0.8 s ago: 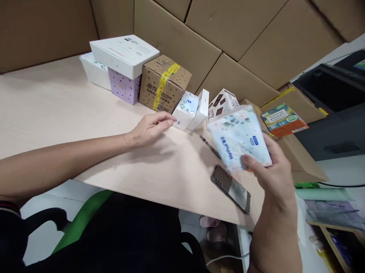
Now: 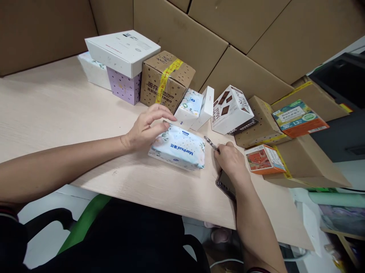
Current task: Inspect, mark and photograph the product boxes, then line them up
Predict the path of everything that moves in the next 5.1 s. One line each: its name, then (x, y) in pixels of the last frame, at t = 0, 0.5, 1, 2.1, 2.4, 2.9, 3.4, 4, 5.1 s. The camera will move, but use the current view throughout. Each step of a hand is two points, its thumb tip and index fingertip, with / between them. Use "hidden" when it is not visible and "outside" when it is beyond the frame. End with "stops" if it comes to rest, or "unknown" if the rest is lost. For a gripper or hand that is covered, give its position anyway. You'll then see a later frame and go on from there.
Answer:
blue and white floral tissue pack: (179, 147) (182, 148) (187, 145) (189, 144) (189, 144) (189, 144) (190, 144) (189, 141) (188, 138)
black pen: (213, 146) (246, 141) (262, 150) (245, 140) (242, 140) (239, 138) (264, 136) (227, 148) (225, 149)
smartphone in a clear case: (226, 186) (226, 186) (226, 186) (226, 186) (226, 186) (226, 186) (226, 186) (226, 186) (234, 188)
left hand: (170, 126)/(175, 124) (167, 159)/(183, 142) (177, 125)/(178, 123) (181, 157)/(190, 157) (183, 156)/(191, 153) (182, 155)/(191, 153) (183, 155)/(191, 152) (180, 151)/(191, 151) (179, 149)/(191, 146)
right hand: (218, 150)/(218, 152) (231, 140)/(235, 140) (251, 139)/(242, 133) (215, 132)/(214, 139) (210, 135)/(209, 142) (208, 136)/(206, 143) (234, 132)/(229, 139) (225, 154)/(230, 157) (235, 195)/(238, 173)

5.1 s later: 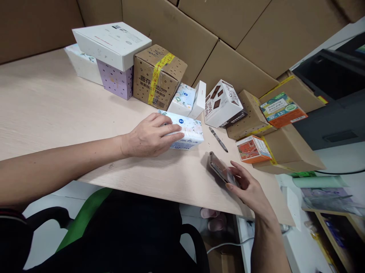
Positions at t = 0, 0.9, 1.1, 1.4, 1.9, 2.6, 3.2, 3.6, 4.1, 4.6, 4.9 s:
blue and white floral tissue pack: (181, 130) (164, 119) (166, 118) (165, 117) (164, 116) (165, 115) (179, 131) (180, 132) (205, 134) (200, 80) (196, 80)
smartphone in a clear case: (223, 171) (185, 134) (186, 138) (186, 141) (184, 142) (185, 142) (215, 171) (220, 172) (215, 171) stops
left hand: (173, 140)/(184, 137) (175, 146)/(171, 143) (173, 145)/(172, 143) (172, 146)/(170, 142) (172, 146)/(170, 143) (173, 145)/(171, 142) (167, 141)/(180, 119) (162, 143)/(178, 125) (165, 125)/(172, 99) (171, 133)/(175, 123) (171, 137)/(177, 130)
right hand: (226, 182)/(229, 162) (208, 123)/(174, 130) (205, 129)/(176, 135) (202, 131)/(175, 135) (203, 130)/(174, 135) (202, 130)/(172, 136) (218, 183)/(216, 162) (213, 173)/(216, 147) (215, 149)/(225, 122) (198, 87)/(220, 72) (219, 87)/(236, 77)

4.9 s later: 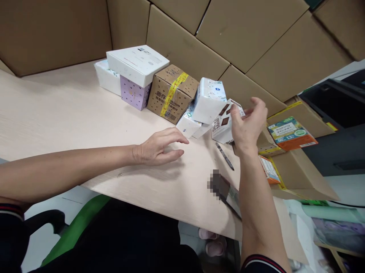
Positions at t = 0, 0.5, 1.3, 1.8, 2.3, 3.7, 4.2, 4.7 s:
white Super Meal box: (225, 123) (228, 122) (216, 163) (190, 140) (174, 153) (185, 147) (189, 141) (193, 139)
left hand: (182, 153)/(189, 145) (181, 152)/(186, 148) (181, 120)/(185, 123) (170, 104)/(174, 115) (171, 118)/(172, 116) (178, 106)/(171, 119) (177, 128)/(178, 115) (176, 137)/(181, 110)
right hand: (231, 107)/(247, 99) (237, 121)/(246, 119) (255, 169)/(255, 150) (207, 167)/(227, 139) (193, 176)/(191, 173) (210, 164)/(211, 141) (201, 162)/(217, 138) (202, 160)/(225, 136)

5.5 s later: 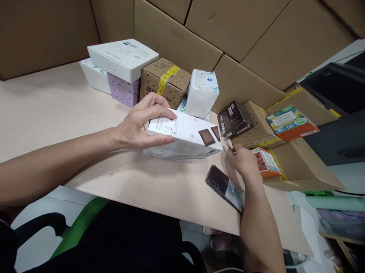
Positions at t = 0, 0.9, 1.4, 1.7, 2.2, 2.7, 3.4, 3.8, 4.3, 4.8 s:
black pen: (233, 150) (254, 117) (253, 117) (254, 117) (230, 155) (226, 156) stops
smartphone in a clear case: (226, 189) (226, 189) (226, 189) (226, 189) (226, 189) (226, 189) (228, 186) (275, 221) (223, 167) (200, 168)
white Super Meal box: (184, 136) (180, 138) (180, 137) (181, 138) (183, 138) (185, 138) (184, 138) (183, 138) (171, 138) (164, 140)
left hand: (174, 143)/(174, 119) (175, 143)/(178, 128) (176, 143)/(178, 128) (174, 143)/(178, 129) (176, 143)/(178, 128) (174, 143)/(181, 126) (173, 142)/(183, 124) (174, 140)/(178, 125) (175, 141)/(178, 128) (174, 143)/(177, 129)
right hand: (230, 151)/(231, 152) (219, 114)/(215, 125) (218, 116)/(213, 127) (218, 115)/(214, 126) (233, 151)/(226, 145) (236, 160)/(233, 159) (223, 197)/(228, 174) (287, 234)/(246, 181) (250, 129)/(193, 132) (227, 133)/(177, 139)

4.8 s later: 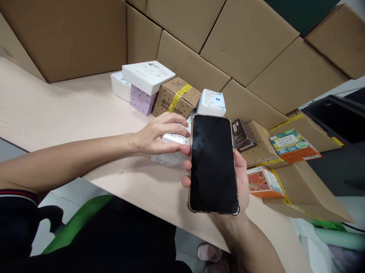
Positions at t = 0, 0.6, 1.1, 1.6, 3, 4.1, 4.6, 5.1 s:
smartphone in a clear case: (213, 164) (215, 163) (213, 164) (246, 186) (242, 201) (239, 193) stops
white Super Meal box: (175, 146) (175, 146) (175, 146) (186, 148) (161, 118) (160, 112) stops
dark brown cookie box: (242, 135) (242, 135) (242, 135) (242, 135) (242, 135) (245, 146) (215, 161) (211, 165)
left hand: (184, 149)/(187, 138) (184, 148)/(188, 138) (184, 149)/(188, 138) (182, 149)/(188, 137) (149, 111)/(157, 98) (170, 154)/(173, 156) (184, 164)/(193, 139) (179, 163)/(195, 145)
right hand: (232, 146)/(188, 145) (237, 145)/(198, 142) (236, 145)/(197, 140) (272, 176)/(232, 158) (239, 196)/(238, 182) (261, 160)/(272, 154) (226, 177)/(236, 153) (217, 186)/(230, 166)

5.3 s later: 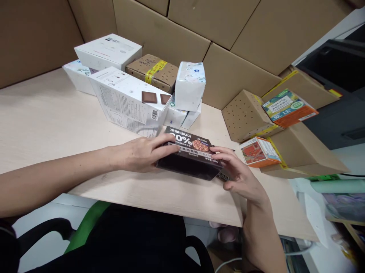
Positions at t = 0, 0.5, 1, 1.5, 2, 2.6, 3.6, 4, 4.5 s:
black pen: (215, 148) (215, 148) (222, 149) (251, 139) (233, 143) (230, 141) (225, 138) (225, 143) (224, 142)
smartphone in a clear case: (223, 176) (223, 176) (223, 176) (223, 176) (223, 176) (223, 176) (223, 176) (223, 176) (238, 174)
left hand: (159, 160)/(178, 148) (164, 174)/(177, 163) (169, 175)/(179, 164) (170, 177)/(180, 164) (171, 175)/(180, 164) (170, 176)/(180, 165) (167, 173)/(179, 163) (169, 173)/(180, 162) (169, 165)/(180, 155)
right hand: (216, 185)/(210, 159) (223, 161)/(219, 161) (229, 150)/(226, 150) (227, 136)/(228, 134) (211, 137)/(211, 144) (209, 137)/(209, 145) (222, 146)/(224, 149) (228, 145)/(230, 148) (237, 189)/(237, 166)

